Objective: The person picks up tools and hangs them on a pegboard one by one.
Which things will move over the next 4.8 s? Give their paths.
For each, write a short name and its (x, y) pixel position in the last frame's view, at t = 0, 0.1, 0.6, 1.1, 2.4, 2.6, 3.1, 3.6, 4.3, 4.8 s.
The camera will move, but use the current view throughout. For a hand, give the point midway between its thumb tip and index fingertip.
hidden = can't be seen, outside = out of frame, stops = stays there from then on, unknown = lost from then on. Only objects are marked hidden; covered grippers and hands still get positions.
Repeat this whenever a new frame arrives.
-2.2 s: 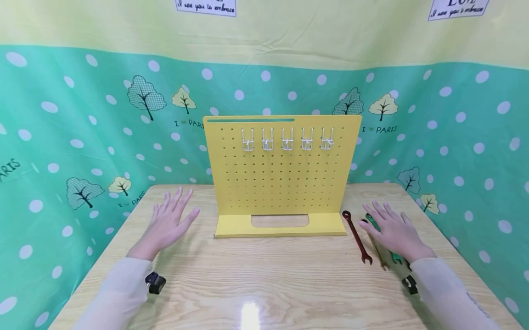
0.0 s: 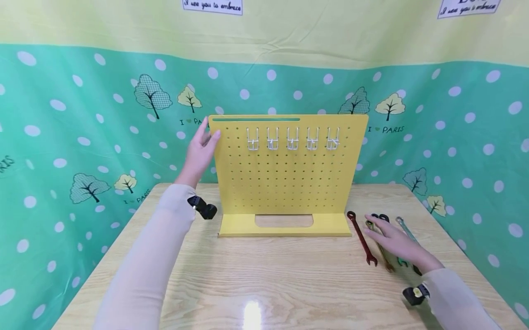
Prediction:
right hand: (365, 224) (365, 225) (363, 228) (359, 234) (358, 238) (360, 239) (362, 239) (360, 237) (361, 233) (359, 230)

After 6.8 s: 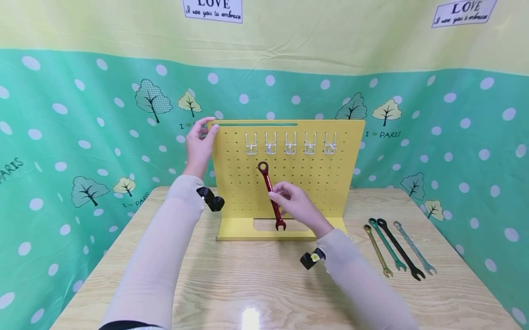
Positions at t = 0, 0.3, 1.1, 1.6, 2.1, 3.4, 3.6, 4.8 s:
red wrench: (272, 195) (261, 185) (254, 179) (253, 173) stops
right hand: (267, 196) (256, 185) (249, 178) (248, 175) (250, 173) (272, 193) (283, 198) (364, 232)

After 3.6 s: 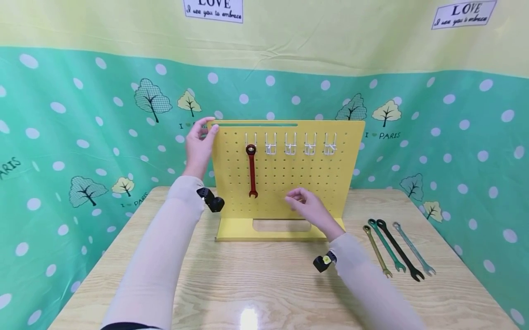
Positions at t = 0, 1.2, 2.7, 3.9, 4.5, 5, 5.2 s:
gold wrench: (377, 251) (377, 251) (375, 247) (376, 244) (366, 230) (344, 217) (331, 214)
right hand: (283, 198) (363, 233) (372, 248) (373, 240) (361, 227) (339, 216) (326, 213)

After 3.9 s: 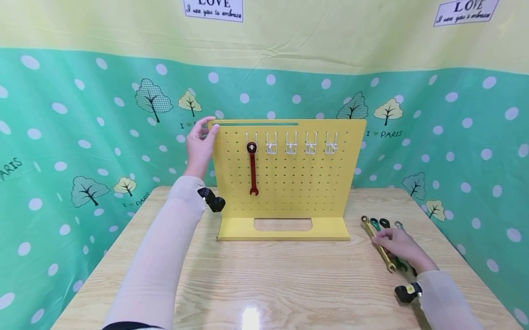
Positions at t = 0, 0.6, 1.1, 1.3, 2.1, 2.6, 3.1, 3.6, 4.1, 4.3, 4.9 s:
gold wrench: (378, 244) (367, 229) (345, 217) (332, 213) (285, 186) (275, 176) (273, 174) (272, 172) stops
right hand: (375, 239) (362, 226) (340, 215) (327, 212) (280, 184) (270, 174) (268, 173) (267, 170) (269, 171) (270, 173) (284, 184)

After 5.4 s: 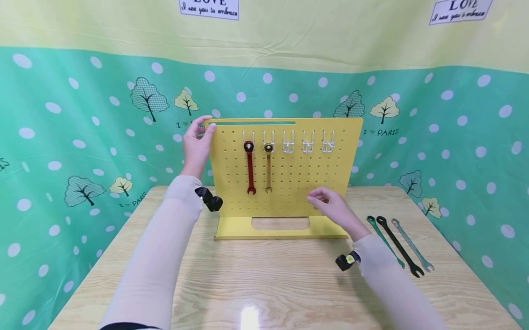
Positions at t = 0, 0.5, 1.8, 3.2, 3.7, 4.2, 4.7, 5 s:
green wrench: (385, 242) (385, 242) (385, 242) (385, 239) (386, 240) (385, 240) (377, 233) (369, 229)
right hand: (306, 198) (337, 212) (384, 236) (382, 241) (382, 238) (382, 235) (372, 229) (364, 225)

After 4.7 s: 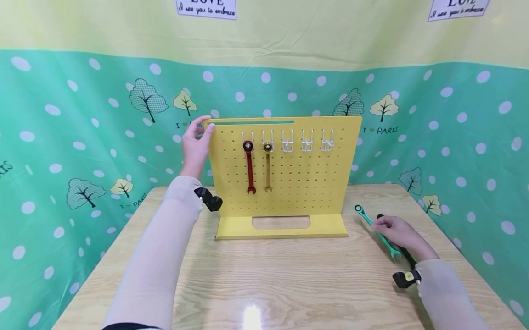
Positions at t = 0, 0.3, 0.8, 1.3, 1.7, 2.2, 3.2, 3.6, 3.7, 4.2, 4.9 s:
green wrench: (377, 231) (369, 227) (350, 217) (326, 204) (310, 193) (297, 179) (292, 173) (288, 170) stops
right hand: (372, 227) (364, 223) (345, 214) (323, 201) (307, 191) (294, 176) (288, 170) (286, 168) (285, 168) (286, 169) (292, 173)

